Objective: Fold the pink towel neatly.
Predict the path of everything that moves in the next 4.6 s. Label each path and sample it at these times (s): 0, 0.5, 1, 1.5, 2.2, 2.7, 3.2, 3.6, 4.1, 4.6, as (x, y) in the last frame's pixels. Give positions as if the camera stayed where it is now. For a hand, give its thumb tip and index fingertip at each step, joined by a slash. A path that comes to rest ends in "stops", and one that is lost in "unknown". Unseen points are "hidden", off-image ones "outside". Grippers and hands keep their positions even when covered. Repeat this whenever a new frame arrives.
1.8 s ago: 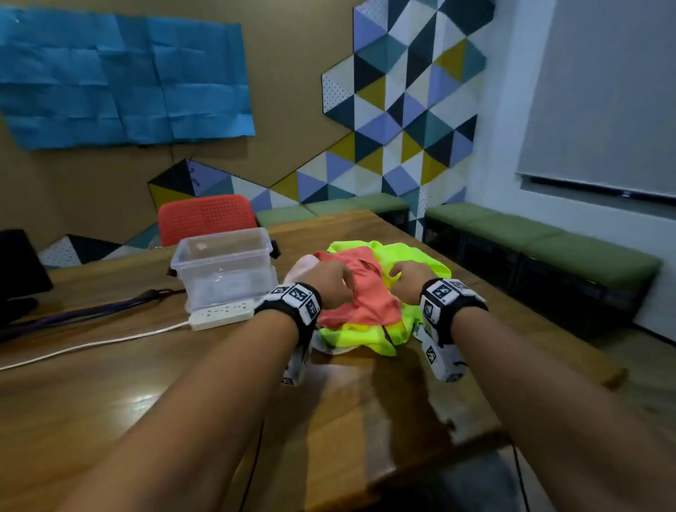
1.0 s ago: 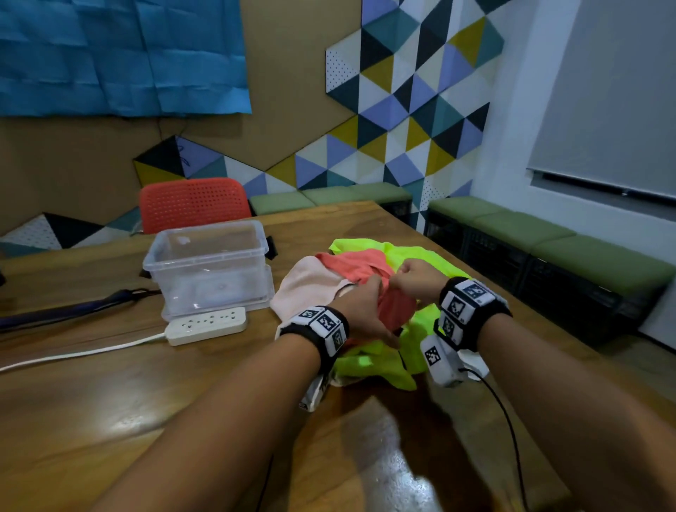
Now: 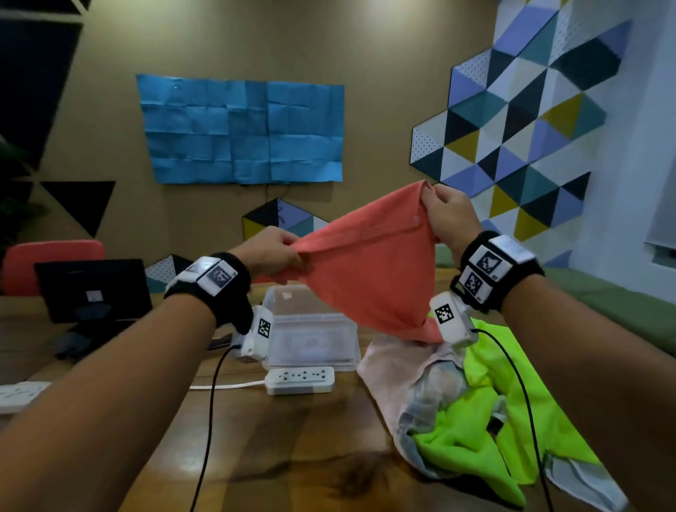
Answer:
coral pink towel: (375, 264) (338, 310) (379, 364) (386, 368) (363, 363) (348, 349) (339, 318) (334, 322) (336, 305) (335, 299)
left hand: (303, 267)/(307, 261) (263, 204)/(264, 196) (315, 312)/(313, 307) (348, 361)/(341, 348) (298, 283)/(304, 274) (289, 306)/(292, 297) (283, 262)/(278, 258) (274, 255)/(271, 248) (269, 250)/(269, 239) (266, 252)/(263, 241)
right hand: (421, 183)/(424, 208) (402, 230)/(391, 216) (388, 309)/(377, 291) (416, 313)/(404, 310) (411, 307)/(407, 304) (413, 295)/(401, 287) (404, 275)/(403, 260) (399, 275)/(394, 267) (404, 259)/(401, 252) (404, 248)/(401, 240)

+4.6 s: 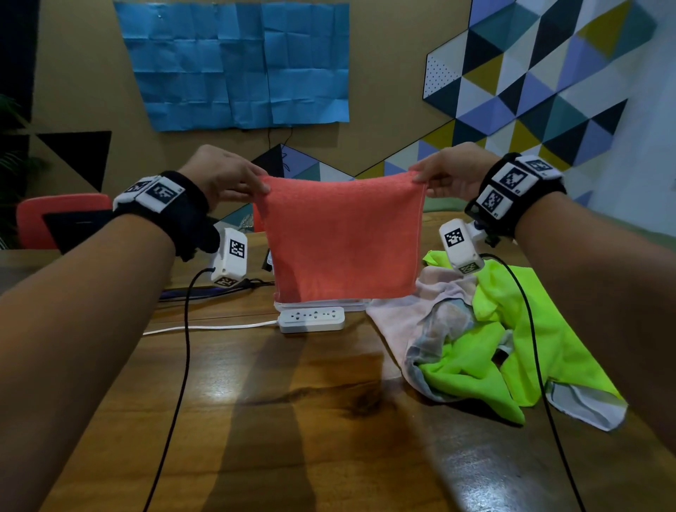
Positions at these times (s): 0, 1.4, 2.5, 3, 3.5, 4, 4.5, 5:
coral pink towel: (342, 239) (319, 340) (311, 362) (317, 377) (325, 376) (331, 374) (335, 361) (337, 353)
left hand: (269, 191)/(265, 180) (255, 291)/(252, 284) (273, 359)/(271, 351) (263, 417)/(274, 378) (297, 402)/(310, 384) (313, 368)/(306, 357) (317, 364)/(321, 362) (320, 343)/(317, 340)
right hand: (415, 183)/(412, 175) (381, 275)/(381, 275) (355, 358)/(352, 356) (256, 468)/(282, 406) (325, 380)/(320, 377) (343, 369)/(350, 349) (341, 390)/(349, 377) (344, 330)/(351, 325)

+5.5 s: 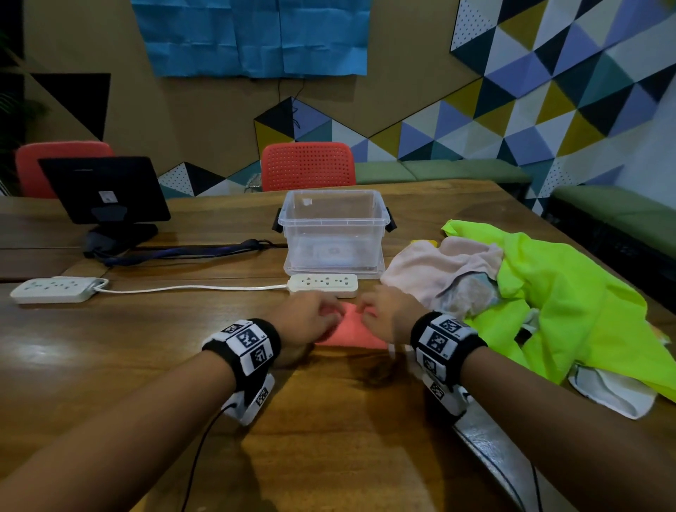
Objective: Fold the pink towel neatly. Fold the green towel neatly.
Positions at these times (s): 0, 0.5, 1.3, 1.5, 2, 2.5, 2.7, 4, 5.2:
coral pink towel: (350, 329) (306, 318) (305, 312) stops
neon green towel: (565, 299) (565, 299) (565, 299) (554, 273) (537, 280) (539, 254) (495, 207) (415, 263) (425, 214)
left hand: (337, 320)/(343, 309) (297, 316)/(306, 300) (394, 284)/(395, 275) (475, 293)/(473, 290) (513, 291)/(495, 274) (529, 203)/(520, 181) (487, 123)/(479, 120) (335, 222)/(334, 214) (305, 145)/(318, 134)
right hand: (359, 315)/(355, 312) (321, 319)/(315, 306) (472, 277)/(460, 275) (541, 291)/(547, 262) (547, 260)/(561, 276) (533, 201)/(526, 178) (541, 150)/(540, 121) (526, 159)/(517, 176) (564, 158)/(555, 150)

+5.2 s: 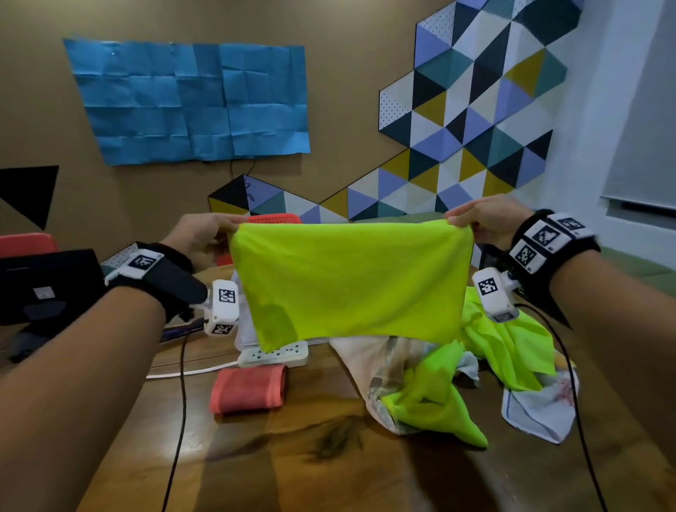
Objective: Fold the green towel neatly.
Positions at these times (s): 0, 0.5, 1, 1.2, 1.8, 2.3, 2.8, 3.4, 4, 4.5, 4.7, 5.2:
neon green towel: (354, 281) (349, 286) (352, 276) (355, 268) (352, 250) (343, 219) (338, 228) (336, 228) (348, 300) (333, 323) (324, 337) (329, 379)
left hand: (240, 234)/(251, 223) (235, 231)/(235, 225) (236, 231)/(240, 222) (237, 219)/(240, 208) (231, 192)/(229, 190) (215, 162)/(224, 167) (210, 161)/(209, 167) (171, 163)/(178, 164) (325, 188)/(335, 190) (324, 245)/(310, 232) (317, 270)/(306, 274) (299, 398)/(300, 359)
right hand: (452, 225)/(445, 219) (464, 227)/(450, 228) (461, 226)/(458, 230) (470, 214)/(464, 219) (472, 197)/(470, 195) (466, 163)/(462, 171) (459, 166)/(454, 176) (491, 156)/(478, 160) (357, 193)/(351, 196) (340, 235)/(335, 245) (335, 243)/(337, 255) (332, 273)/(333, 288)

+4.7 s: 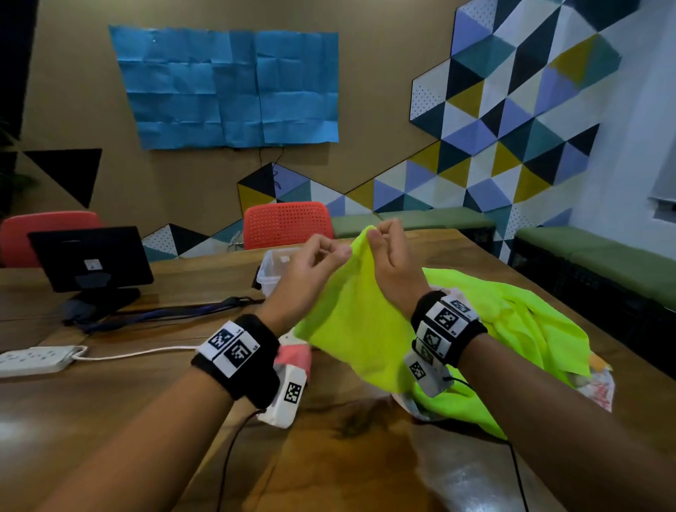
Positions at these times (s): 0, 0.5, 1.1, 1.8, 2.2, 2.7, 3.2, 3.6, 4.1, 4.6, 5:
neon green towel: (359, 317) (362, 357) (342, 389) (335, 456) (328, 459) (331, 483) (352, 481) (336, 479) (330, 439) (310, 454) (327, 452)
left hand: (353, 253)/(341, 257) (329, 375)/(331, 339) (283, 352)/(271, 339) (294, 472)/(307, 406) outside/(311, 475) outside outside/(309, 500) outside/(305, 488) (284, 414)/(281, 406) (278, 439)/(274, 428) (293, 451)/(297, 432)
right hand: (371, 228)/(372, 240) (365, 258)/(365, 273) (372, 304)/(367, 322) (361, 412)/(357, 383) outside/(353, 456) outside/(349, 495) outside/(371, 511) (390, 500)/(384, 476) (370, 411)/(373, 394) (321, 474)/(331, 425) outside/(305, 450)

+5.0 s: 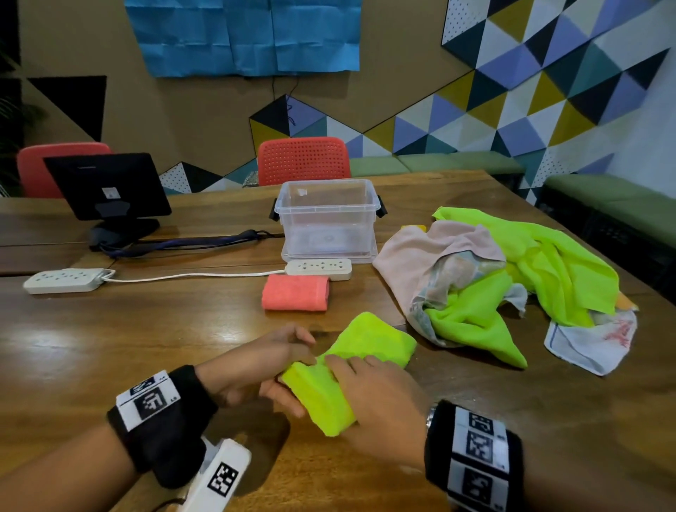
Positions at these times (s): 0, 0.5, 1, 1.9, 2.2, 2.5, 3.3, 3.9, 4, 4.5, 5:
neon green towel: (346, 364) (372, 364) (390, 353) (393, 357) (366, 362) (302, 341) (293, 331) (310, 338) stops
neon green towel: (549, 262) (549, 262) (549, 262) (549, 262) (549, 262) (549, 262) (549, 262) (549, 262) (549, 262) (549, 262) (567, 244)
left hand: (314, 362)/(317, 347) (346, 445)/(379, 366) (378, 323)/(383, 324) (403, 377)/(377, 325) (367, 380)/(366, 319) (291, 360)/(291, 306) (286, 332)/(286, 298) (348, 302)/(350, 280) (382, 297)/(386, 276) (492, 294)/(488, 275) (542, 239)/(542, 212)
right hand: (325, 430)/(325, 363) (371, 384)/(363, 365) (399, 333)/(400, 347) (389, 350)/(384, 314) (366, 357)/(374, 321) (307, 350)/(322, 309) (306, 331)/(306, 298) (355, 297)/(355, 284) (397, 287)/(397, 279) (582, 268)/(613, 252) (588, 187)/(585, 190)

